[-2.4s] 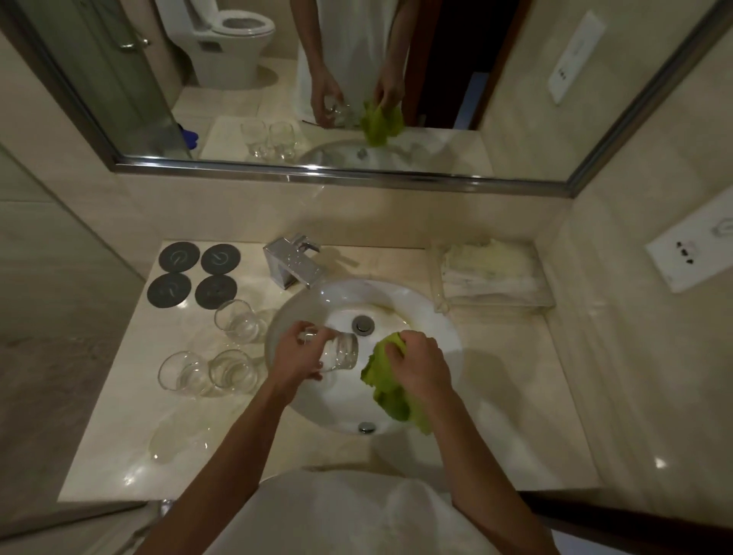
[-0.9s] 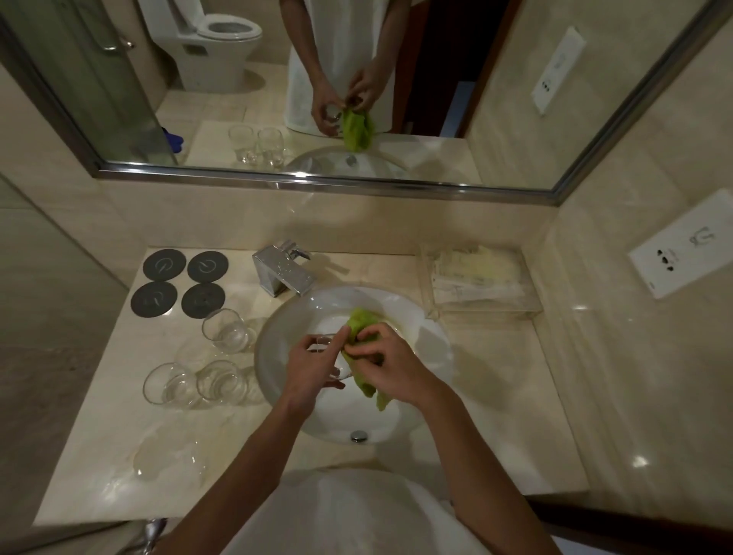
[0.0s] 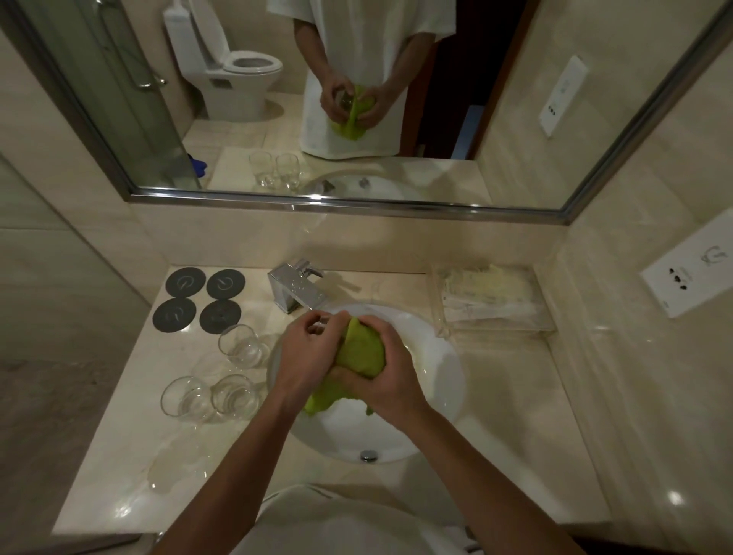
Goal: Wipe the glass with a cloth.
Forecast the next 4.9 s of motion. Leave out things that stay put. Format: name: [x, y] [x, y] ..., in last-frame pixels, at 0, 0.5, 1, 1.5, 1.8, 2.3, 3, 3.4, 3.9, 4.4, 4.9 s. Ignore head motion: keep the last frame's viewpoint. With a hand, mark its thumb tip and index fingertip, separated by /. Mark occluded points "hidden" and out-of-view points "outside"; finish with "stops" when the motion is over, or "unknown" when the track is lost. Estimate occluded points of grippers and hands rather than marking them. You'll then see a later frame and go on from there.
green cloth: [353, 358] [349, 347] [359, 363] [360, 350] [361, 348] [352, 379] [365, 371] [369, 387] [368, 379] [375, 340] [374, 358]
clear drinking glass: [332, 338] [337, 340] [343, 321] [347, 331] [341, 339] [349, 330] [341, 353] [353, 331] [354, 327] [352, 318] [358, 326]
left hand: [345, 311]/[346, 323] [339, 301]/[344, 317] [355, 293]/[356, 306] [345, 295]/[353, 310] [342, 300]/[349, 320] [351, 299]/[353, 318] [343, 313]/[346, 344] [361, 309]/[360, 325] [347, 306]/[353, 314] [320, 295]/[335, 306] [373, 293]/[364, 300]
right hand: [330, 365]/[357, 316] [339, 373]/[348, 316] [366, 304]/[359, 310] [336, 361]/[358, 308] [363, 377]/[355, 313] [346, 338]/[361, 328] [348, 391]/[356, 324] [356, 344]/[367, 337] [359, 344]/[369, 323] [367, 334]/[391, 300] [351, 362]/[370, 310]

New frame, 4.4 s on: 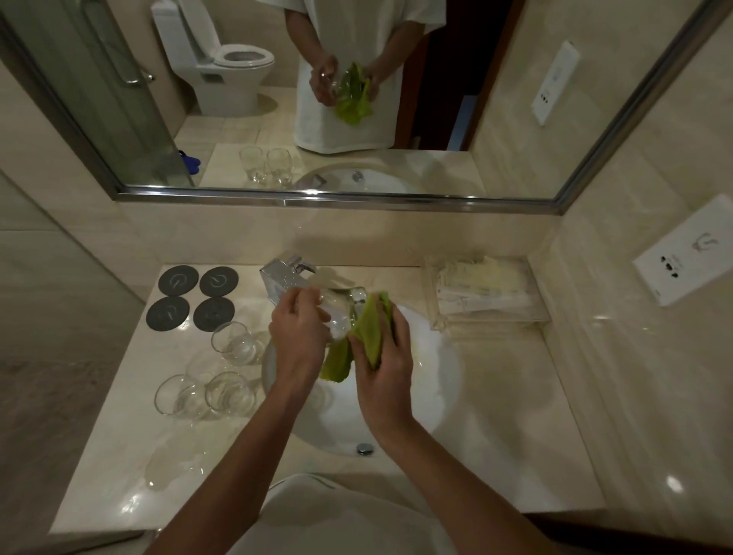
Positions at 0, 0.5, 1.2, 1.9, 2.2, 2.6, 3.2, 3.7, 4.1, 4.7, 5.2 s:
green cloth: [364, 334] [364, 352] [368, 340] [363, 345] [360, 355] [363, 360] [352, 328] [381, 389] [360, 347] [360, 358] [349, 369]
clear drinking glass: [340, 312] [347, 321] [350, 299] [351, 314] [346, 319] [342, 322] [337, 330] [360, 337] [339, 319] stops
left hand: [308, 290]/[324, 301] [359, 287]/[353, 295] [360, 297]/[362, 289] [339, 279]/[353, 312] [321, 285]/[337, 322] [323, 295]/[331, 324] [316, 296]/[324, 324] [343, 301]/[349, 334] [317, 297]/[325, 320] stops
right hand: [355, 329]/[380, 293] [340, 356]/[359, 304] [347, 335]/[379, 275] [342, 347]/[360, 273] [333, 347]/[345, 298] [332, 350]/[352, 310] [342, 373]/[346, 313] [356, 366]/[358, 332] [332, 357]/[355, 290] [331, 348]/[345, 294] [331, 339]/[350, 308]

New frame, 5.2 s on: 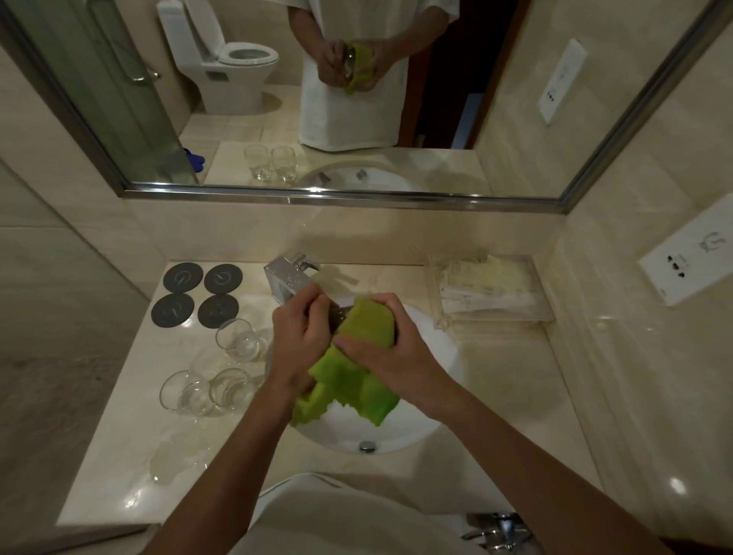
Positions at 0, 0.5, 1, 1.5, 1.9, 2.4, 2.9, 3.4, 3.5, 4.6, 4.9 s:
green cloth: [353, 366] [357, 338] [417, 370] [399, 360] [382, 356] [371, 357] [389, 374] [382, 346] [380, 339] [378, 347] [367, 359]
clear drinking glass: [340, 318] [328, 337] [323, 328] [360, 341] [361, 344] [370, 371] [355, 347] [349, 337] [350, 330] [355, 358] [351, 324]
left hand: [320, 294]/[325, 319] [321, 306]/[329, 319] [299, 313]/[322, 322] [342, 299]/[341, 326] [347, 302]/[340, 326] [357, 337]/[370, 364] [334, 311]/[337, 326] [329, 301]/[333, 320] [325, 298]/[329, 316] [360, 398]/[377, 347] [359, 333]/[342, 286]
right hand: [335, 336]/[354, 305] [354, 361]/[335, 318] [388, 329]/[400, 315] [358, 340]/[387, 309] [353, 340]/[379, 312] [374, 322]/[370, 327] [354, 334]/[381, 325] [369, 375]/[355, 327] [364, 365]/[352, 322] [397, 336]/[365, 353] [370, 369]/[327, 341]

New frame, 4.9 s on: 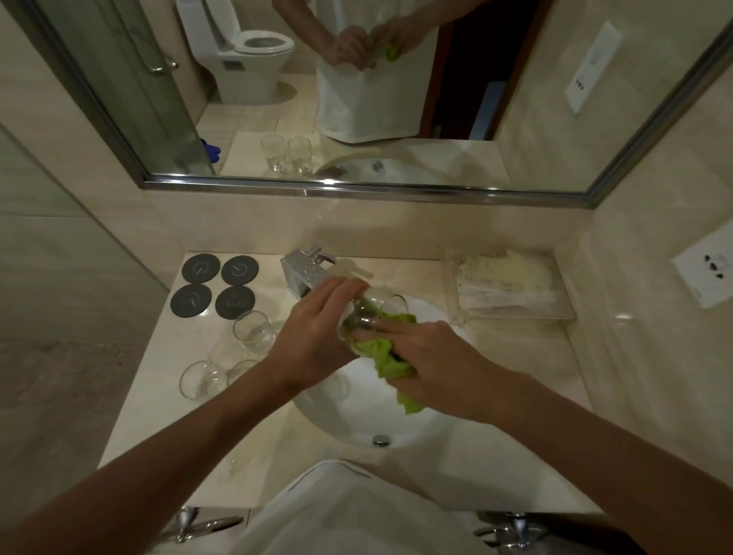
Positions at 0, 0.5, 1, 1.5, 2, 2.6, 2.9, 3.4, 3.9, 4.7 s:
green cloth: [387, 357] [362, 350] [396, 289] [392, 332] [400, 337] [410, 325] [455, 324] [543, 369] [655, 399] [628, 404]
clear drinking glass: [370, 320] [358, 307] [372, 309] [367, 312] [368, 300] [371, 305] [390, 318] [500, 368] [563, 365] [563, 366]
left hand: [379, 330]/[362, 281] [356, 282]/[340, 259] [378, 338]/[376, 270] [383, 338]/[365, 277] [377, 330]/[363, 266] [376, 333]/[369, 278] [409, 345]/[390, 299] [499, 395]/[516, 341] [563, 392]/[567, 349] [542, 376]/[548, 342]
right hand: [389, 367]/[347, 338] [354, 351]/[328, 320] [425, 272]/[370, 287] [407, 341]/[351, 316] [372, 340]/[366, 322] [391, 338]/[391, 325] [439, 303]/[441, 309] [519, 366]/[534, 365] [643, 365]/[648, 373] [646, 380]/[631, 382]

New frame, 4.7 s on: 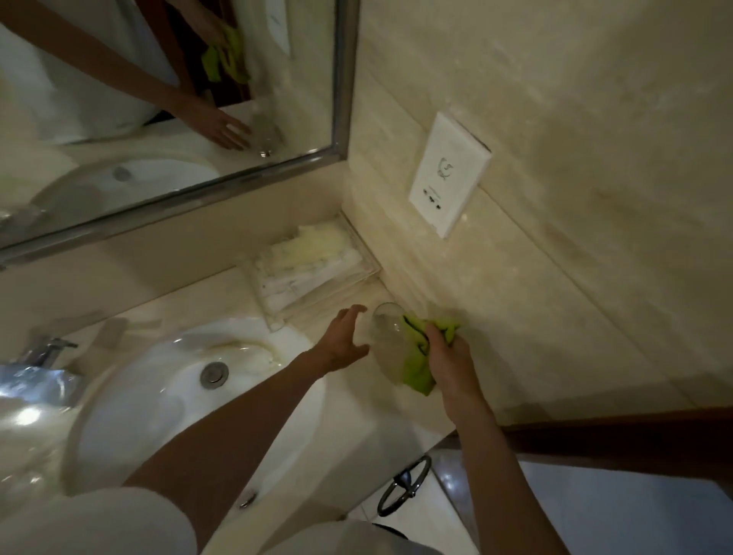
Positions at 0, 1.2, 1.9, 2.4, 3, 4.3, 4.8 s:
green cloth: [424, 352] [62, 449] [117, 453] [178, 466] [141, 466] [127, 482] [142, 477]
clear drinking glass: outside outside outside [31, 469] [61, 476] [107, 467] [82, 488]
left hand: [367, 347]/[363, 309] [22, 507]/outside [26, 470]/outside [59, 461]/[1, 435] [59, 473]/[18, 452] [71, 450]/[93, 443] [71, 470]/[114, 447]
right hand: [430, 322]/[420, 332] [67, 427]/[99, 448] [123, 436]/[131, 431] [119, 383]/[179, 416] [126, 388]/[159, 420] [103, 385]/[108, 381] [69, 386]/[112, 387]

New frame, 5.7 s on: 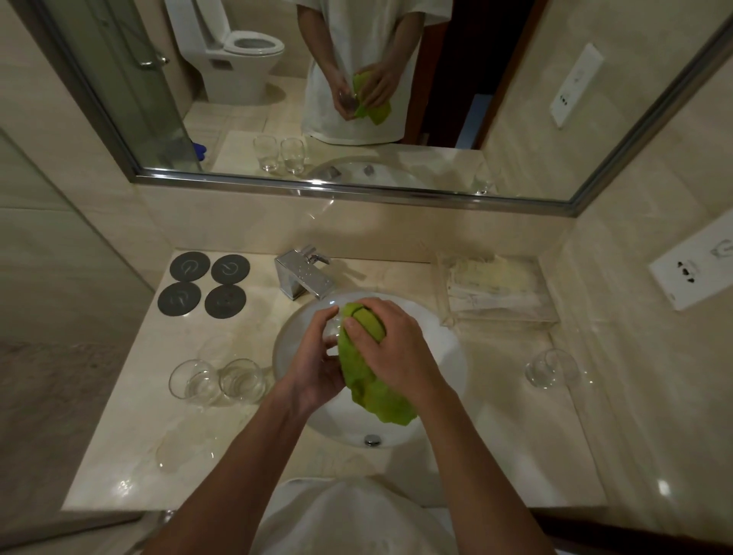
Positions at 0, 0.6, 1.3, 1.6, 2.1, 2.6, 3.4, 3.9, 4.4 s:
green cloth: [369, 368] [353, 358] [354, 358] [348, 335] [363, 364] [363, 336] [356, 345] [363, 382] [360, 382]
clear drinking glass: [340, 338] [346, 321] [332, 323] [325, 330] [346, 318] [333, 337] [336, 343] [342, 340] [345, 347]
left hand: [346, 309]/[365, 334] [349, 285]/[361, 305] [334, 286]/[333, 306] [338, 292]/[345, 323] [347, 293]/[346, 310] [347, 303]/[352, 334] [351, 307]/[355, 337] [347, 316]/[364, 333] [355, 334]/[362, 351]
right hand: [349, 318]/[352, 306] [356, 309]/[363, 297] [323, 349]/[343, 292] [336, 360]/[323, 319] [343, 328]/[359, 303] [373, 357]/[335, 338] [358, 366]/[340, 327] [359, 326]/[362, 315] [379, 320]/[378, 343]

